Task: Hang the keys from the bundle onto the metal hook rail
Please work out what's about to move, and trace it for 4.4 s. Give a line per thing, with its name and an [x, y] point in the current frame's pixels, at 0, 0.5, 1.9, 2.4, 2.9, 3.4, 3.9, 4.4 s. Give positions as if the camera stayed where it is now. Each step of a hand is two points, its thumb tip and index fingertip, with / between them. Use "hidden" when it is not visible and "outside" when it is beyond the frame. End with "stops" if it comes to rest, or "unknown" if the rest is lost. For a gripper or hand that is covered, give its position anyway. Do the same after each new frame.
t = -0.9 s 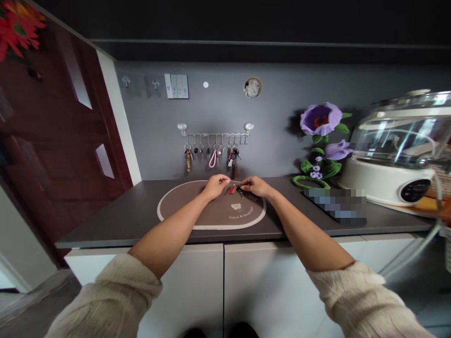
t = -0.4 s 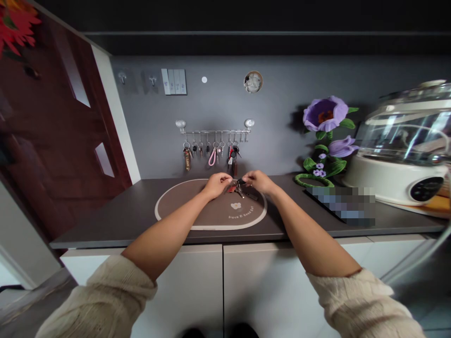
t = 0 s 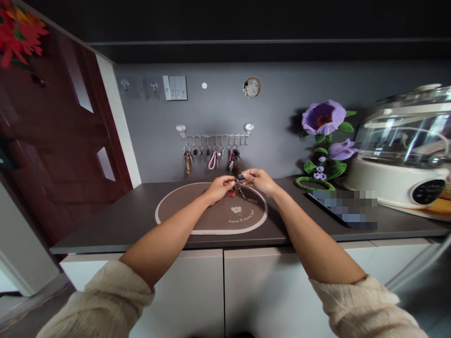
key bunch with black fob: [239, 184] [236, 183] [238, 178] [240, 162] [242, 152] [242, 153] stops
left hand: [237, 182]/[238, 179] [234, 177]/[235, 178] [231, 173]/[232, 172] [229, 177]/[230, 180] [228, 176]/[229, 181] stops
right hand: [241, 175]/[242, 177] [243, 173]/[241, 172] [243, 170]/[242, 172] [244, 155]/[245, 157] [247, 143]/[246, 142] [245, 144]/[245, 145] [245, 148]/[245, 148] [245, 153]/[245, 152]

